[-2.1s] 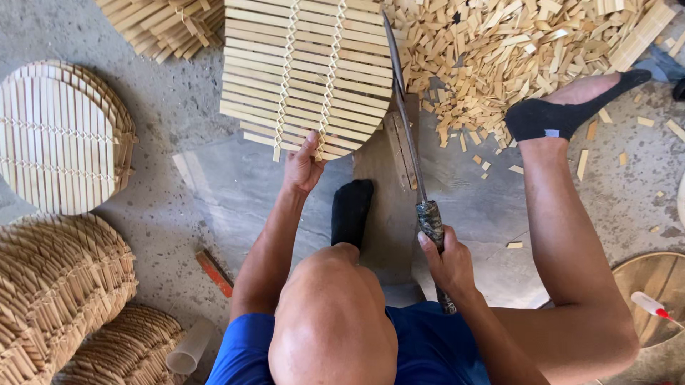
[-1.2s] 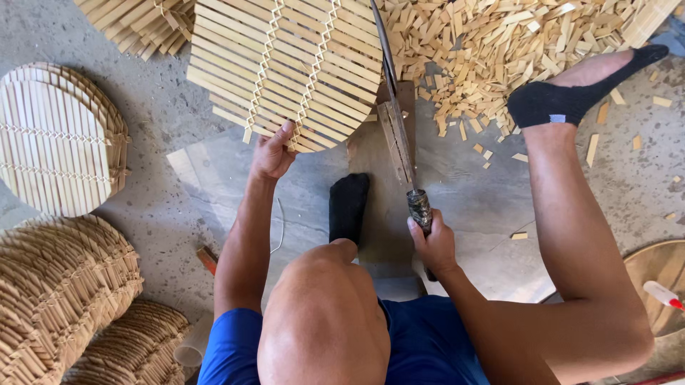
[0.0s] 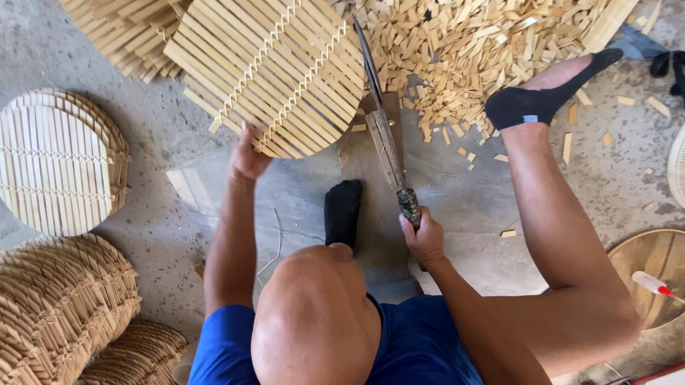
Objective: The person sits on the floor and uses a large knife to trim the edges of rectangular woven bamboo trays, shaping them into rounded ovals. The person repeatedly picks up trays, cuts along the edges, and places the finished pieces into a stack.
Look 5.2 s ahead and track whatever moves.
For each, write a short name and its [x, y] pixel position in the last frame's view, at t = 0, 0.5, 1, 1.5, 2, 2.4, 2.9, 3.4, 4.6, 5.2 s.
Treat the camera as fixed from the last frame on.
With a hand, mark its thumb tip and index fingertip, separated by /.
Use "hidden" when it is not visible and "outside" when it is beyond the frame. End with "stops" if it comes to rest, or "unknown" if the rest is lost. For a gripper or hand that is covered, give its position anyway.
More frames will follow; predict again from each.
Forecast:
woven bamboo slat tray: [271, 71] [282, 72] [287, 82] [280, 75] [278, 75] [289, 82] [286, 80] [283, 73] [292, 81] [290, 76]
large knife with wrapped handle: [394, 155] [394, 157] [397, 170] [392, 153] [402, 170] [400, 167] [399, 168] [399, 169] [399, 164] [396, 156]
left hand: [251, 124]/[264, 110] [270, 137]/[272, 125] [267, 144]/[270, 133] [256, 133]/[259, 120] [236, 123]/[242, 114] [241, 123]/[247, 114] [235, 117]/[238, 109] [204, 118]/[231, 109] [290, 153]/[290, 139] [287, 152]/[287, 137]
right hand: [403, 215]/[415, 209] [404, 223]/[419, 215] [404, 231]/[418, 226] [401, 220]/[414, 215] [416, 229]/[426, 221] [413, 230]/[423, 223] [414, 229]/[424, 225] [410, 230]/[421, 225] [411, 231]/[423, 224] [406, 225]/[417, 222]

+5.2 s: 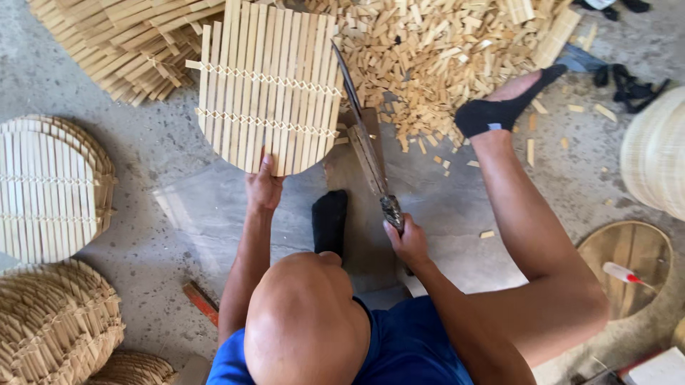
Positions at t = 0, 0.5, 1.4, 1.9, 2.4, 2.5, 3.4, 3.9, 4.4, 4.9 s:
woven bamboo slat tray: [269, 88] [279, 94] [273, 88] [268, 87] [276, 96] [277, 96] [262, 89] [273, 100] [274, 100] [288, 82]
large knife with wrapped handle: [374, 160] [386, 173] [380, 164] [380, 164] [383, 164] [383, 163] [380, 157] [380, 164] [380, 168] [390, 156]
left hand: [268, 160]/[268, 146] [267, 158]/[267, 142] [242, 153]/[257, 137] [269, 148]/[271, 139] [274, 155]/[275, 144] [275, 157]/[276, 145] [262, 152]/[262, 141] [262, 153]/[264, 142] stops
right hand: [387, 225]/[397, 222] [400, 237]/[409, 238] [393, 224]/[404, 221] [395, 228]/[405, 231] [395, 227]/[406, 226] [395, 227]/[406, 225] [394, 221]/[405, 227] [392, 225]/[404, 226] [391, 226]/[401, 226] [393, 219]/[401, 220]

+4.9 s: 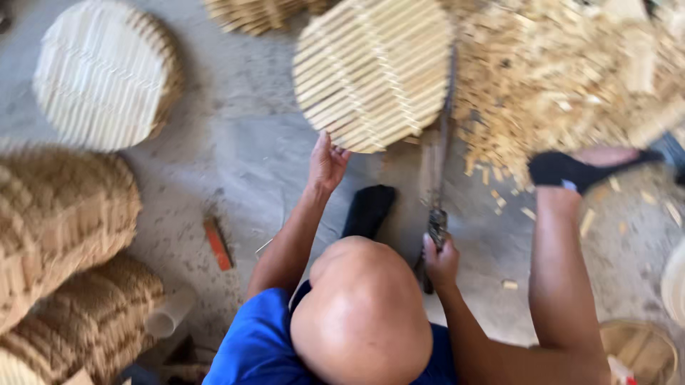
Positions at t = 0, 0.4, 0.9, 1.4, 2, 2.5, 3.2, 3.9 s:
woven bamboo slat tray: [372, 71] [351, 78] [347, 77] [363, 73] [352, 79] [351, 81] [349, 75] [357, 90]
large knife with wrapped handle: [442, 173] [430, 179] [427, 178] [435, 177] [430, 178] [428, 178] [425, 177] [435, 193]
left hand: [321, 135]/[333, 125] [295, 143]/[303, 134] [308, 137]/[315, 138] [297, 131]/[306, 133] [297, 137]/[302, 141] [295, 139]/[300, 138] [331, 145]/[338, 135] [338, 148]/[338, 137]
right hand: [426, 235]/[431, 238] [423, 238]/[428, 240] [421, 240]/[428, 243] [422, 239]/[427, 242] [419, 239]/[427, 243] [419, 241]/[426, 245] [417, 241]/[426, 245] [429, 254]/[435, 263]

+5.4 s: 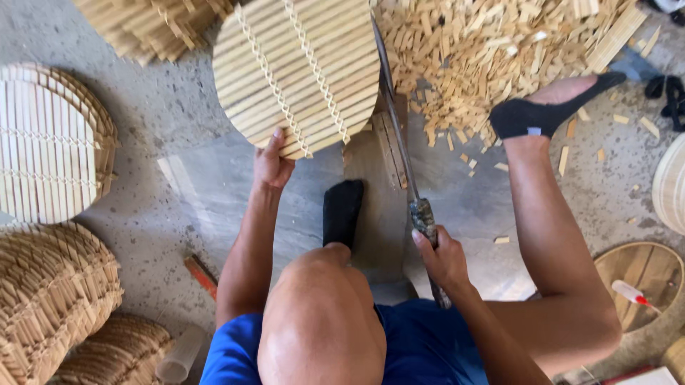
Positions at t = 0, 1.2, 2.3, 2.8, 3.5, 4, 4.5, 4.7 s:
woven bamboo slat tray: [296, 72] [306, 72] [305, 86] [300, 67] [307, 90] [303, 78] [305, 81] [306, 84]
large knife with wrapped handle: [408, 169] [405, 162] [407, 168] [405, 153] [408, 171] [405, 165] [405, 175] [407, 169]
left hand: [280, 136]/[278, 122] [267, 134]/[276, 124] [311, 145]/[317, 137] [304, 137]/[310, 130] [300, 147]/[305, 137] [291, 139]/[295, 124] [288, 144]/[294, 129] [282, 143]/[288, 127]
right hand: [417, 238]/[426, 244] [409, 229]/[419, 230] [413, 236]/[425, 237] [409, 227]/[421, 229] [415, 234]/[427, 236] [410, 229]/[422, 230] [409, 238]/[421, 237] [412, 235]/[424, 236]

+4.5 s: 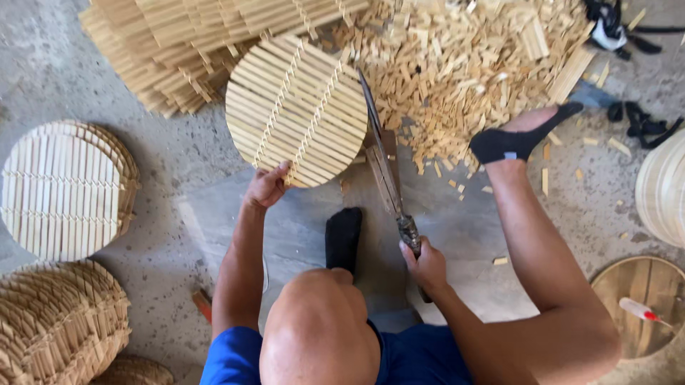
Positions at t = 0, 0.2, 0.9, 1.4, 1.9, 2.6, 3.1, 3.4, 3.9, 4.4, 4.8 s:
woven bamboo slat tray: [296, 111] [297, 113] [296, 98] [299, 107] [255, 107] [40, 200] [80, 208] [59, 180] stops
large knife with wrapped handle: [393, 187] [391, 177] [395, 166] [396, 172] [397, 201] [370, 202] [397, 220] [409, 207] [437, 244] [452, 273] [451, 289]
left hand: [284, 166]/[289, 154] [279, 166]/[284, 152] [272, 156]/[278, 141] [269, 154]/[276, 142] [240, 171]/[245, 162] [125, 219]/[137, 217] [108, 245]/[104, 255] [175, 222]/[163, 218] [475, 203]/[490, 161] [444, 234]/[442, 222] [467, 201]/[465, 188]
right hand: [401, 245]/[413, 245] [403, 242]/[416, 242] [403, 233]/[414, 234] [404, 237]/[417, 238] [412, 233]/[420, 228] [471, 162]/[485, 157] [469, 178]/[487, 168] [423, 200]/[441, 189] [426, 217]/[442, 198] [441, 227]/[449, 212] [438, 239]/[444, 226]

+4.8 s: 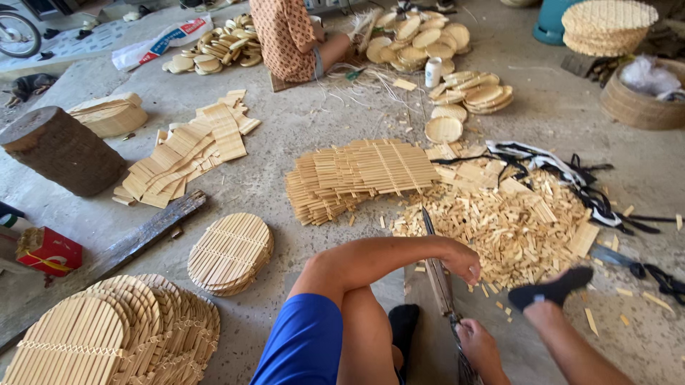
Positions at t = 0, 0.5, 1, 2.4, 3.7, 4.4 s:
large knife with wrapped handle: [446, 294] [439, 282] [440, 271] [435, 251] stops
woven bamboo slat tray: [393, 166] [393, 166] [393, 166] [393, 166] [414, 234] [387, 237]
left hand: [472, 286]/[472, 283] [473, 289]/[471, 285] [475, 290]/[469, 285] [368, 197]/[371, 201] [355, 251]/[360, 248] [353, 283]/[360, 280]
right hand: [456, 321]/[462, 317] [450, 313]/[456, 310] [446, 307]/[452, 306] [463, 316]/[464, 313] [466, 280]/[458, 278] [440, 269]/[433, 266]

